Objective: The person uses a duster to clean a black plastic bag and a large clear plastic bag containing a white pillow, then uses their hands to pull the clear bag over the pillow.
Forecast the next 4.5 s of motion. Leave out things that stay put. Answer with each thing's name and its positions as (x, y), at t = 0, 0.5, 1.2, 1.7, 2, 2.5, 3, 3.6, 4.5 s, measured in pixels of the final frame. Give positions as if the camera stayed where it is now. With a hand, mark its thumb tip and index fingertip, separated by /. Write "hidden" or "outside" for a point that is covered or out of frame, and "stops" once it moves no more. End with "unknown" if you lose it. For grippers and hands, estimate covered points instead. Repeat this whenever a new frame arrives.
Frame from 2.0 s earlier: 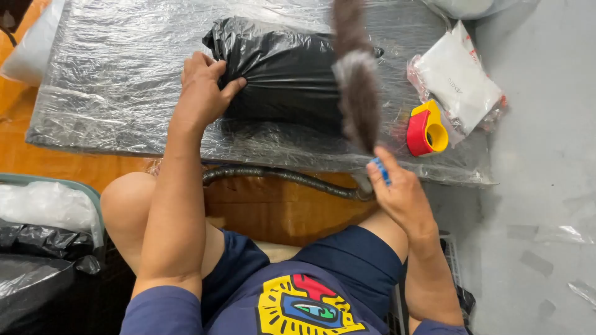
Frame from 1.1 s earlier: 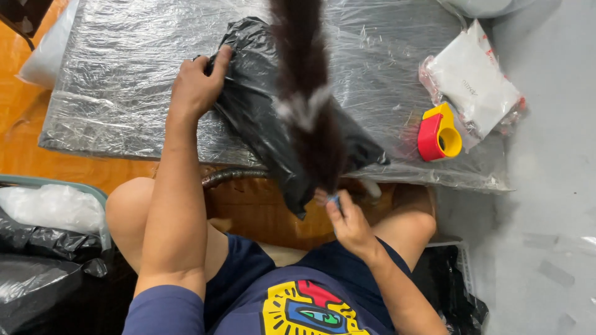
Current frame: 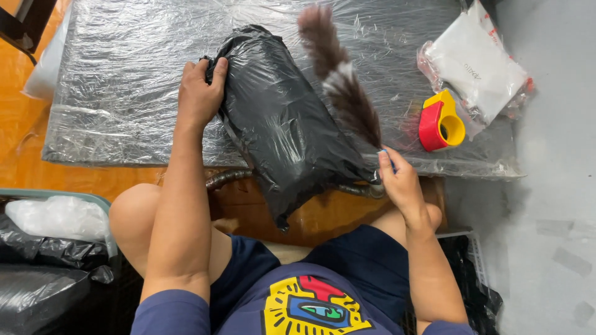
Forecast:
black plastic-wrapped package: (289, 124) (288, 125) (285, 124) (304, 118) (314, 96) (320, 83) (319, 82) (320, 82) (324, 72)
feather duster with blue handle: (343, 86) (366, 77) (394, 103) (426, 93) (466, 59) (456, 45) (461, 38) (418, 112) (305, 136)
left hand: (224, 60)/(216, 81) (224, 61)/(209, 64) (224, 63)/(211, 81) (245, 70)/(222, 94) (252, 74)/(222, 58) (275, 73)/(241, 61) (265, 43)/(238, 57) (258, 38)/(238, 55) (263, 42)/(229, 45)
right hand: (382, 155)/(380, 147) (395, 147)/(399, 151) (378, 190)/(356, 186) (346, 192)/(373, 177) (384, 148)/(401, 144) (396, 122)/(414, 114) (401, 135)/(393, 131) (374, 198)/(364, 197) (338, 212)/(339, 207)

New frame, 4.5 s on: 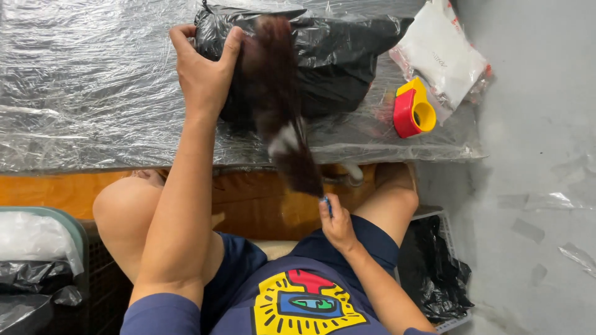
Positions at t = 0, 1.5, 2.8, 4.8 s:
black plastic-wrapped package: (303, 63) (289, 61) (319, 79) outside
feather duster with blue handle: (284, 130) (503, 75) (456, 87) (456, 87)
left hand: (236, 32)/(198, 35) (228, 33)/(203, 38) (246, 113)/(234, 82) unknown
right hand: (322, 205)/(322, 200) (438, 169)/(445, 158) (401, 102)/(360, 104) (16, 254)/outside

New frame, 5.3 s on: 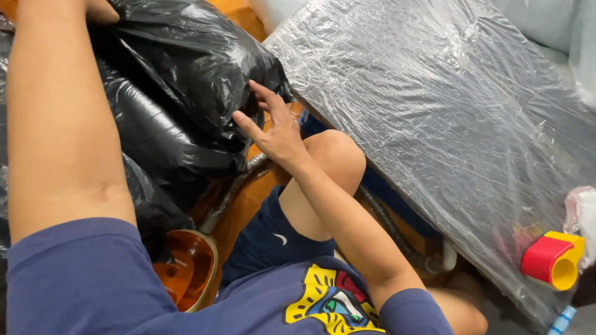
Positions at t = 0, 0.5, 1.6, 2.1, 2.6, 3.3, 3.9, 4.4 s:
black plastic-wrapped package: (191, 63) (223, 93) stops
right hand: (234, 119)/(251, 81) (354, 139)/(356, 123) (456, 199)/(465, 201) (458, 201)/(466, 201) (457, 201)/(466, 201) (478, 186)/(478, 190) (492, 7)/outside (488, 14)/(491, 12)

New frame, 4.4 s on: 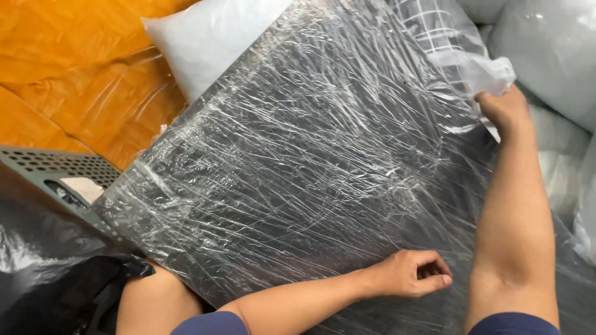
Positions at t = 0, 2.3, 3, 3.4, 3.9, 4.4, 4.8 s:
white pillow in clear plastic bag: (214, 39) outside outside (114, 235) (364, 334) outside outside
left hand: (448, 283)/(447, 278) outside outside (79, 120)/(63, 79) outside/(245, 280) outside outside
right hand: (479, 98)/(487, 89) (379, 109)/(413, 84) (399, 125)/(441, 114) outside/(431, 231) outside outside outside

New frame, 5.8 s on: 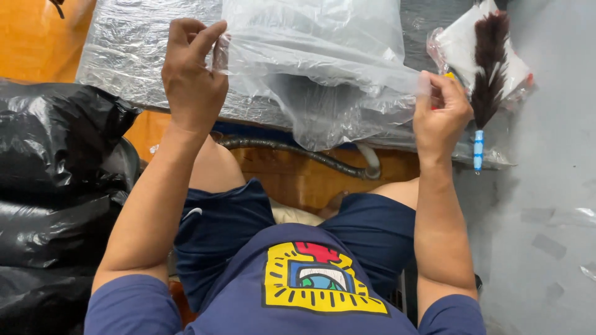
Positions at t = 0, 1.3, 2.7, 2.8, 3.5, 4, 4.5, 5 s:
feather duster with blue handle: (488, 79) (488, 79) outside (267, 11) outside outside (320, 71) (334, 38)
white pillow in clear plastic bag: (315, 47) (310, 53) (308, 45) (308, 42) (301, 22) (305, 12) (308, 32) (308, 32)
left hand: (214, 46)/(223, 26) (322, 110)/(262, 29) (306, 132)/(274, 103) (304, 131)/(274, 104) (302, 135)/(273, 107) (302, 137)/(272, 106) (286, 160)/(264, 125) (205, 98)/(203, 85)
right hand: (424, 77)/(424, 75) (342, 163)/(340, 146) (417, 60)/(424, 38) (366, 95)/(359, 73) outside (444, 11)/(450, 3) (394, 141)/(390, 123) (375, 138)/(373, 123)

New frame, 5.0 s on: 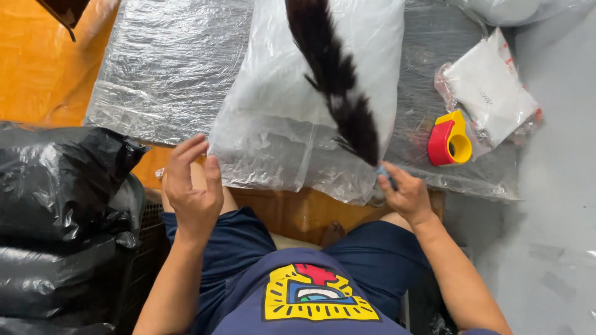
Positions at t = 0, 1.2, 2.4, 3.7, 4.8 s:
feather duster with blue handle: (341, 93) (423, 47) (180, 56) (373, 33) (263, 60)
white pillow in clear plastic bag: (317, 79) (319, 66) (330, 62) (307, 117) (308, 113)
left hand: (210, 156)/(208, 142) (276, 119)/(233, 104) (228, 145)/(264, 140) (204, 203)/(180, 155) (331, 167)/(284, 124)
right hand: (379, 178)/(377, 163) (388, 120)/(381, 127) (254, 152)/(269, 142) (448, 96)/(447, 91) (369, 71)/(365, 57)

